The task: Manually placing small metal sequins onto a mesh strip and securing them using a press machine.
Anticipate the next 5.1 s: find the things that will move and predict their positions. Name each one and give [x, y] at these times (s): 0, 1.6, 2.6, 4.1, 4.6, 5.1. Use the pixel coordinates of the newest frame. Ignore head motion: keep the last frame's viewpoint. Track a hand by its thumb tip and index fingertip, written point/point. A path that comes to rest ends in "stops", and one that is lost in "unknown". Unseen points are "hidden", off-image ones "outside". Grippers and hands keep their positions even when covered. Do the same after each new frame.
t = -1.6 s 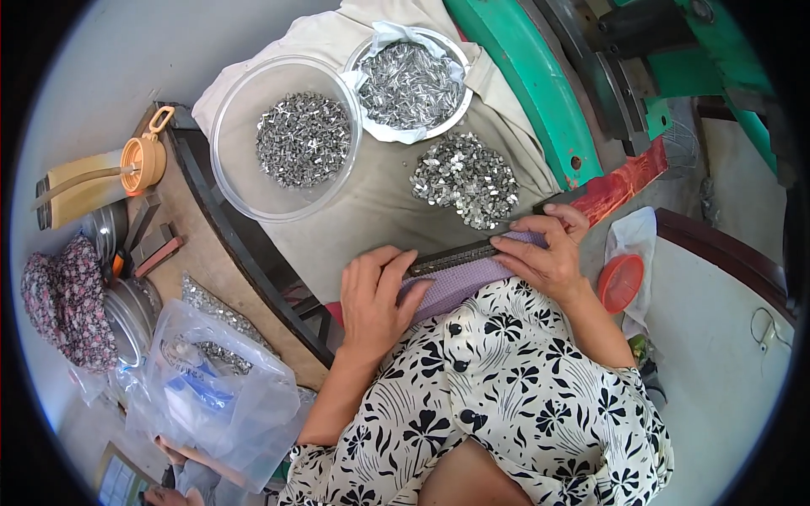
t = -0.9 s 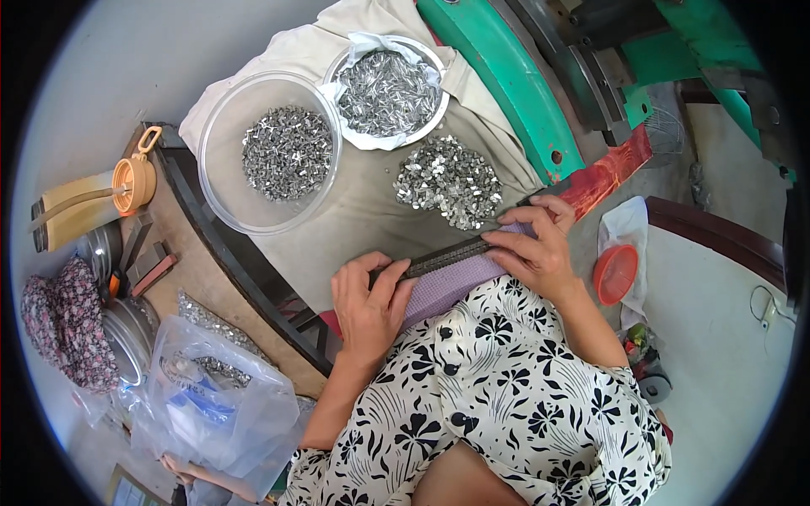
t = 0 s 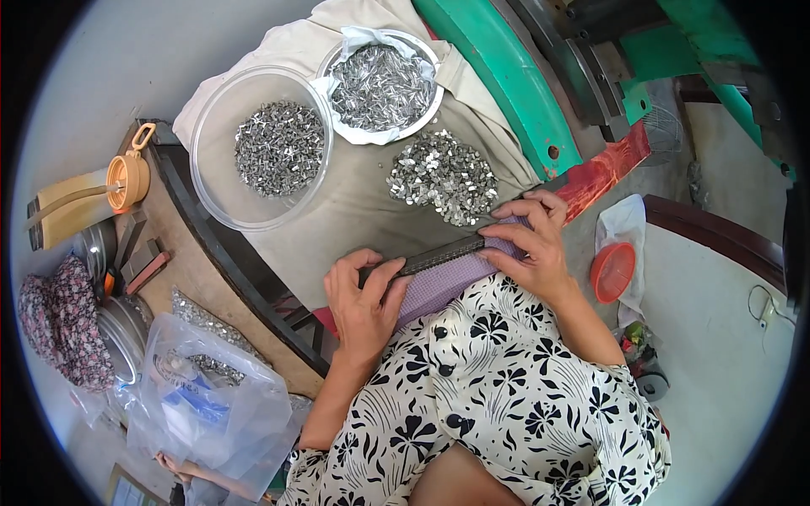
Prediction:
right hand: [483, 257]/[486, 234] [437, 225]/[431, 219] [494, 249]/[498, 239] [406, 126]/[401, 113] [352, 113]/[344, 99] [358, 109]/[354, 103]

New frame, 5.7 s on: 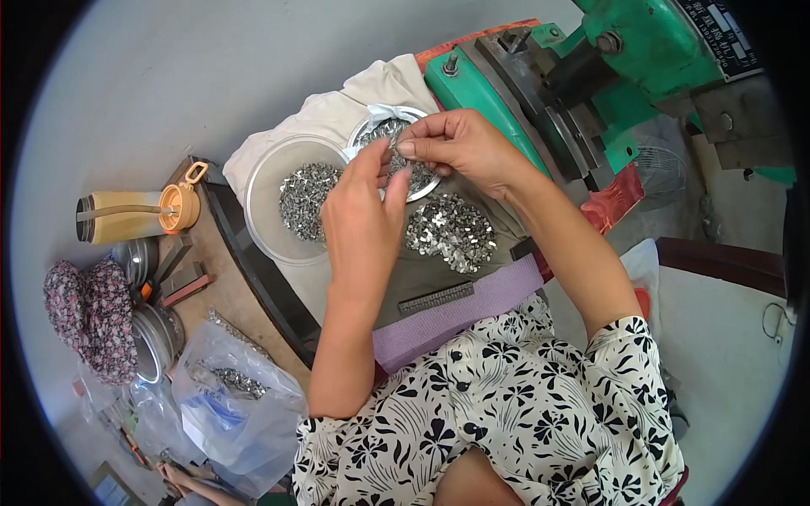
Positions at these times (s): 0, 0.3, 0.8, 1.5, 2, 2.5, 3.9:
left hand: [402, 172]/[384, 147] [403, 154]/[395, 134] [397, 155]/[389, 151] [397, 160]/[398, 152] [391, 260]/[391, 246] [406, 326]/[400, 304] [408, 325]/[400, 308]
right hand: [398, 147]/[395, 150] [404, 133]/[399, 137] [408, 142]/[396, 144] [399, 143]/[396, 152] [412, 170]/[417, 163] [424, 286]/[426, 278] [431, 277]/[431, 269]

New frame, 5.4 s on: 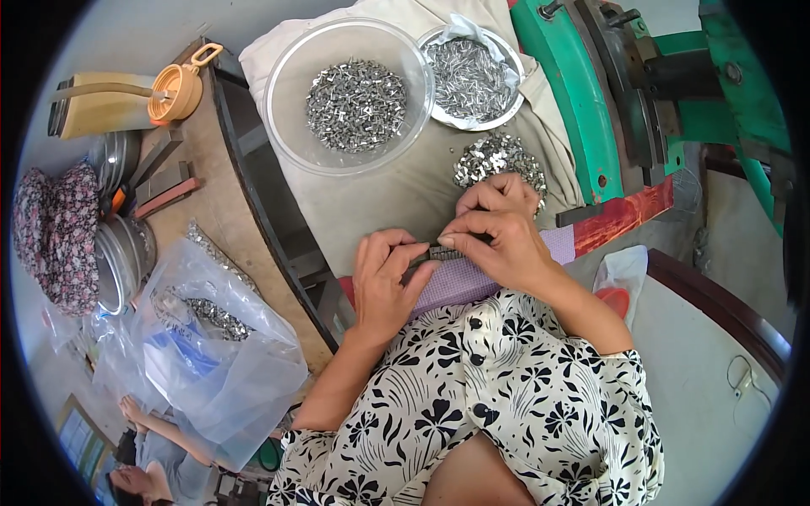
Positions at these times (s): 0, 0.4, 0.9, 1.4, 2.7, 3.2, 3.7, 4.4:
dark slotted metal jig bar: [452, 252] [444, 253] [442, 251] [445, 251] [457, 251] [465, 250] stops
right hand: [446, 244]/[450, 235] [439, 250]/[444, 240] [440, 251]/[445, 240] [449, 250]/[451, 238] [462, 252]/[465, 237] [471, 249]/[477, 233] [484, 249]/[488, 231] [487, 246]/[491, 233]

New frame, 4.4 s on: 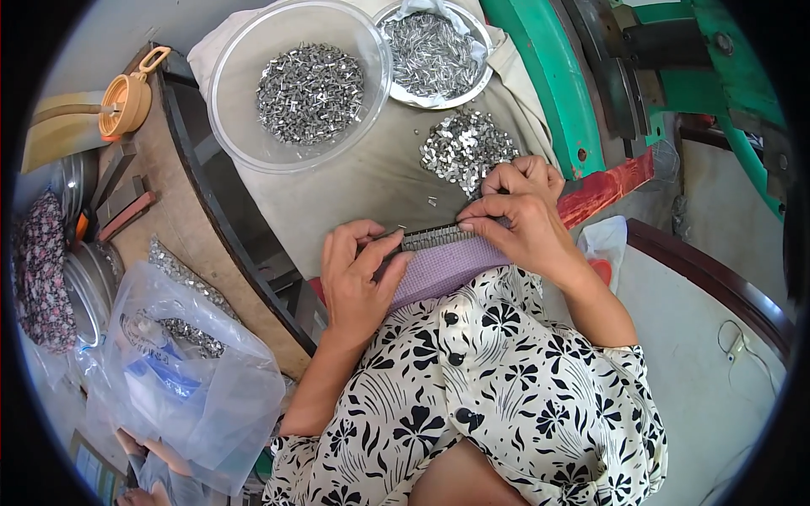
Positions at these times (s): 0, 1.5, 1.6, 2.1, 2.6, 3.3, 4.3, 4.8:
left hand: [403, 259]/[396, 234] [397, 261]/[391, 235] [390, 256]/[388, 234] [392, 239]/[392, 227] [388, 237]/[384, 228] [437, 172]/[434, 157] [380, 263]/[376, 239] [395, 263]/[385, 240]
right hand: [463, 232]/[466, 217] [490, 224]/[491, 213] [491, 222]/[494, 212] [490, 224]/[492, 211] [500, 212]/[507, 201] [511, 145]/[514, 133] [503, 250]/[502, 235] [554, 227]/[561, 217]

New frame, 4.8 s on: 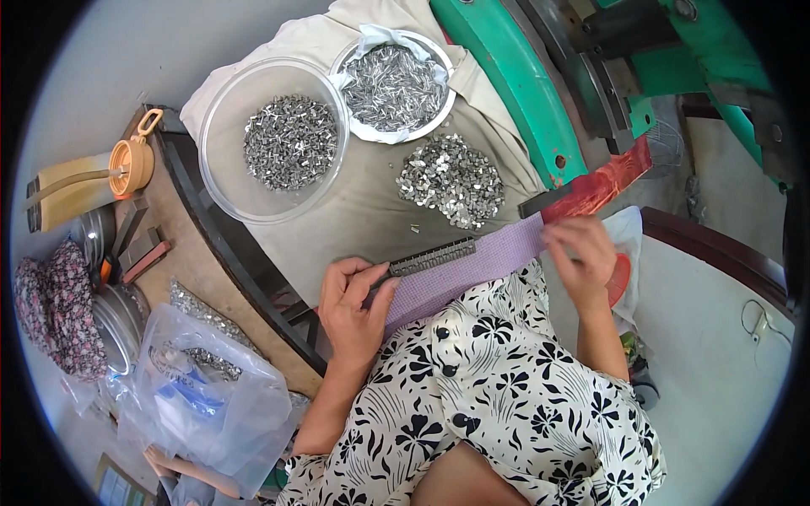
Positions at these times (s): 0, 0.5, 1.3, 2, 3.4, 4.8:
dark slotted metal jig bar: [432, 257] [434, 257] [434, 258] [434, 259] [431, 258] [435, 275]
flat gray metal cover bar: [548, 199] [548, 199] [548, 199] [551, 198] [525, 224] [436, 270]
right hand: [545, 235]/[550, 226] [484, 257]/[482, 247] [493, 257]/[484, 246] [566, 220]/[570, 198] [532, 242]/[538, 214] [470, 273]/[468, 251]

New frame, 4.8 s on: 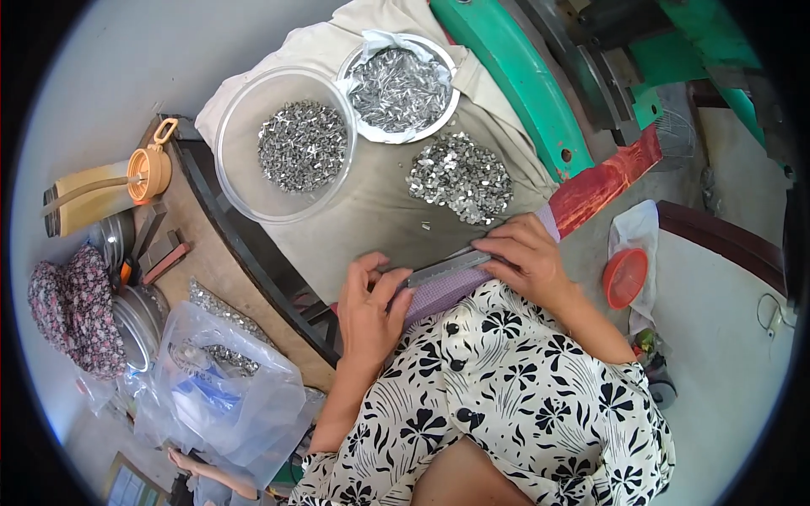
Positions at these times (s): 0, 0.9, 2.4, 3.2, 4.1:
dark slotted metal jig bar: [448, 271] [625, 118] [583, 99] [596, 98] [587, 100]
flat gray metal cover bar: [448, 266] [630, 114] [589, 95] [602, 95] [593, 96]
left hand: [407, 294]/[400, 273] [591, 88]/[605, 74] [583, 158]/[603, 100] [596, 147]/[551, 28] [580, 139]/[556, 50]
right hand: [482, 269]/[479, 247] [640, 153]/[653, 140] [605, 82]/[599, 71] [705, 128]/[701, 116] unknown

